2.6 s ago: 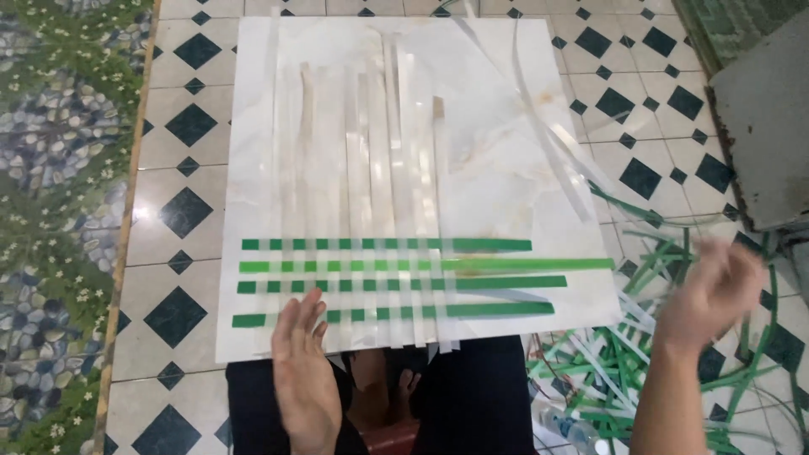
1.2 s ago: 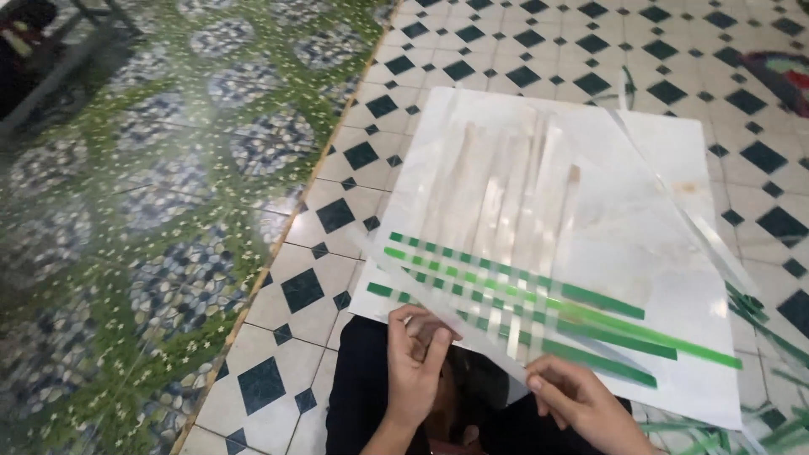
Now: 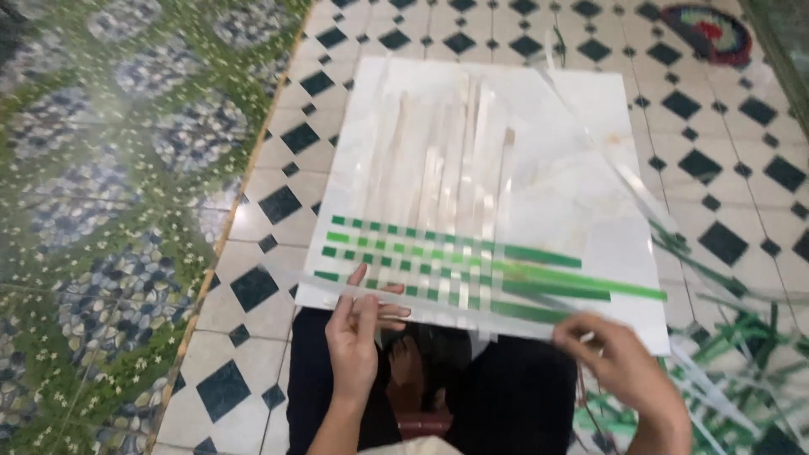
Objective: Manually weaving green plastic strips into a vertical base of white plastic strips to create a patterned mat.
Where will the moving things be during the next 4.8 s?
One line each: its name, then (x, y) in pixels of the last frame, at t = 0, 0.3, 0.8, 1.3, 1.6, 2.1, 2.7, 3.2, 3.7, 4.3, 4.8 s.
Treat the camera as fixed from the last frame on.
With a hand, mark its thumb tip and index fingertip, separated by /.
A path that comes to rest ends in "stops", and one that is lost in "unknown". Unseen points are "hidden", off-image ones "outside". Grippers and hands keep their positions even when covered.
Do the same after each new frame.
translucent white plastic strip: (423, 305) (542, 231) (553, 220) (569, 210) (566, 199) (569, 188) (570, 180) (563, 183) (560, 173) (671, 156) (679, 222)
left hand: (371, 299)/(363, 263) (368, 300)/(358, 259) (364, 300)/(357, 261) (363, 299)/(356, 261) (371, 297)/(365, 261) (366, 296)/(362, 260) (365, 298)/(361, 261) (362, 303)/(359, 264) (365, 297)/(362, 261) (372, 303)/(378, 271) (381, 306)/(389, 276)
right hand: (557, 337)/(552, 341) (581, 301)/(574, 307) (582, 300)/(586, 285) (605, 291)/(603, 271) (592, 279)/(590, 258) (591, 257)/(590, 237) (593, 255)/(593, 232) (578, 260)/(582, 240) (583, 246)/(590, 227) (612, 294)/(597, 291) (585, 305)/(584, 302)

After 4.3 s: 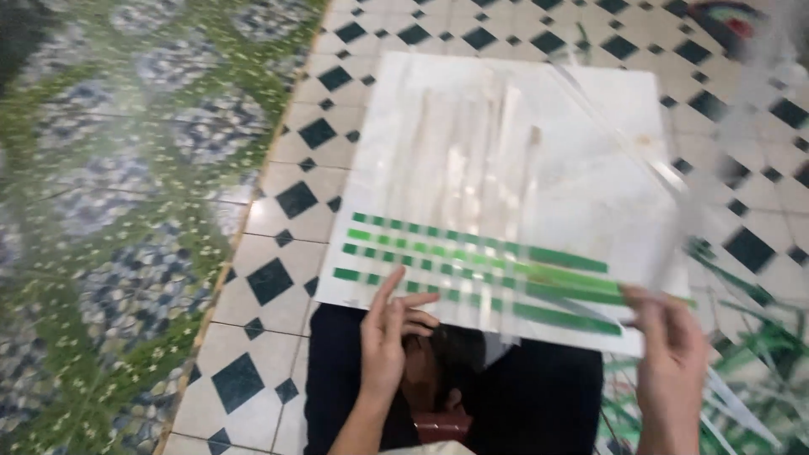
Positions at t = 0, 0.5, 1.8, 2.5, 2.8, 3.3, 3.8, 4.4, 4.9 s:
translucent white plastic strip: (714, 158) (719, 226) (595, 151) (558, 162) (566, 156) (560, 162) (556, 170) (561, 176) (559, 183)
left hand: (397, 300)/(402, 268) (406, 304)/(413, 274) (535, 285)/(527, 270) (534, 284)/(536, 265) stops
right hand: (645, 299)/(629, 296) (616, 310)/(614, 307) (561, 222)/(564, 219) (560, 222)/(568, 212) (562, 227)/(573, 215) (558, 235)/(567, 232) (559, 244)/(557, 244) (554, 245)/(562, 249) (576, 281)/(577, 277)

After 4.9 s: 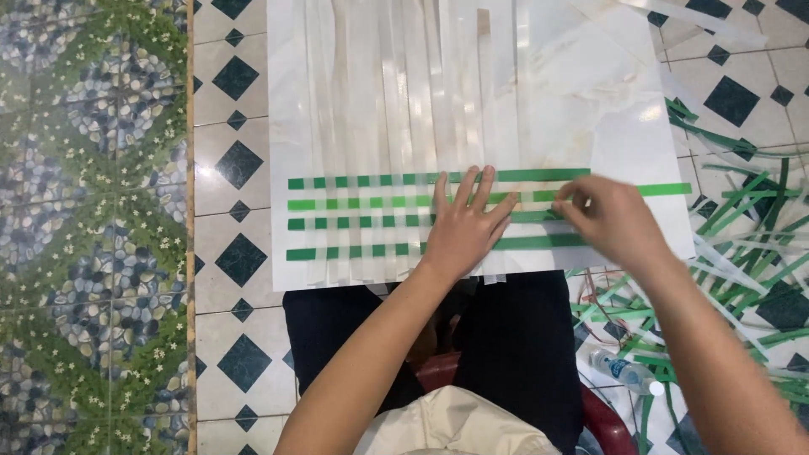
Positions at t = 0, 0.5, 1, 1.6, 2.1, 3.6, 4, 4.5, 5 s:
translucent white plastic strip: (523, 88) (529, 91) (527, 95) (525, 97) (523, 101) (540, 103) (527, 132) (522, 141) (516, 140)
left hand: (510, 217)/(515, 198) (512, 217)/(517, 198) (511, 217)/(516, 198) (514, 224)/(515, 199) (524, 240)/(516, 196) stops
right hand: (559, 205)/(559, 200) (558, 218)/(555, 208) (554, 237)/(545, 223) (538, 243)/(540, 234) (531, 240)/(541, 233) (566, 227)/(570, 237) (546, 260)/(550, 266) (546, 256)/(560, 189) (533, 279)/(513, 159)

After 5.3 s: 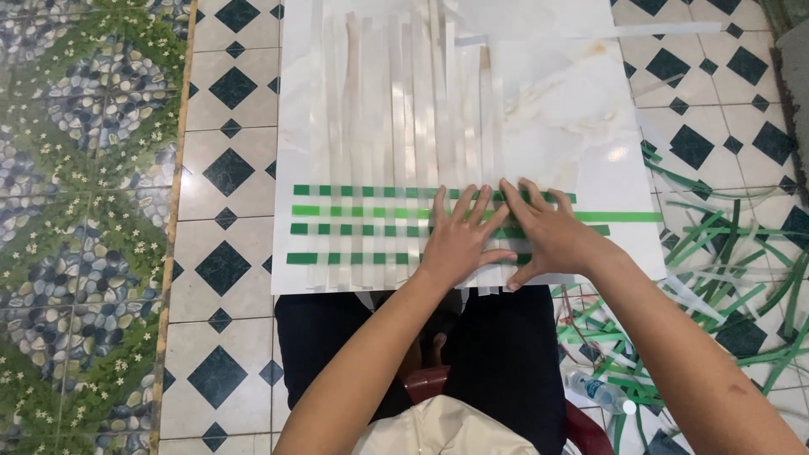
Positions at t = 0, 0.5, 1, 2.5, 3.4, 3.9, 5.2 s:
long translucent white plastic strip: (600, 32) (600, 32) (600, 32) (600, 32) (600, 32) (600, 57) (723, 281)
left hand: (516, 255)/(508, 209) (518, 253)/(504, 212) (517, 251)/(501, 218) (523, 252)/(507, 194) (519, 245)/(506, 194) (515, 244)/(505, 193) (517, 239)/(505, 186)
right hand: (508, 295)/(500, 182) (502, 295)/(500, 181) (484, 204)/(502, 139) (442, 196)/(492, 153) (545, 72)/(529, 30) (530, 63)/(528, 62) outside

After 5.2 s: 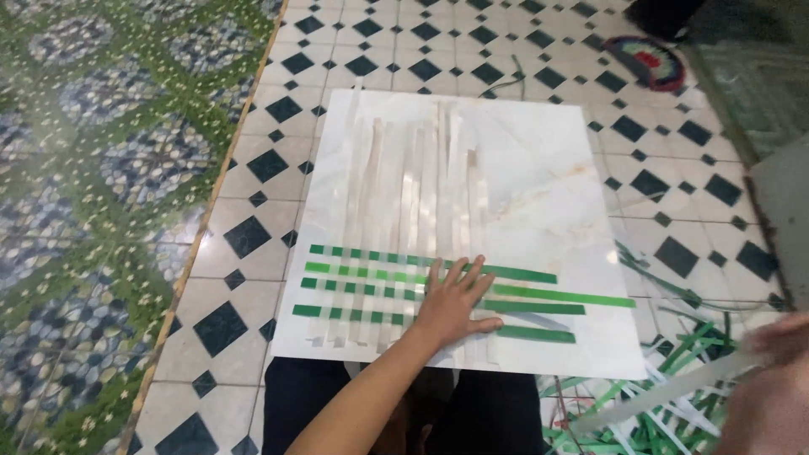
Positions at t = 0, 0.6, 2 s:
long translucent white plastic strip: (689, 382) (697, 376) (604, 297)
left hand: (503, 324)/(494, 275) outside (479, 434)/outside
right hand: outside/(774, 332) (637, 402)/(647, 386) (512, 414)/(474, 399)

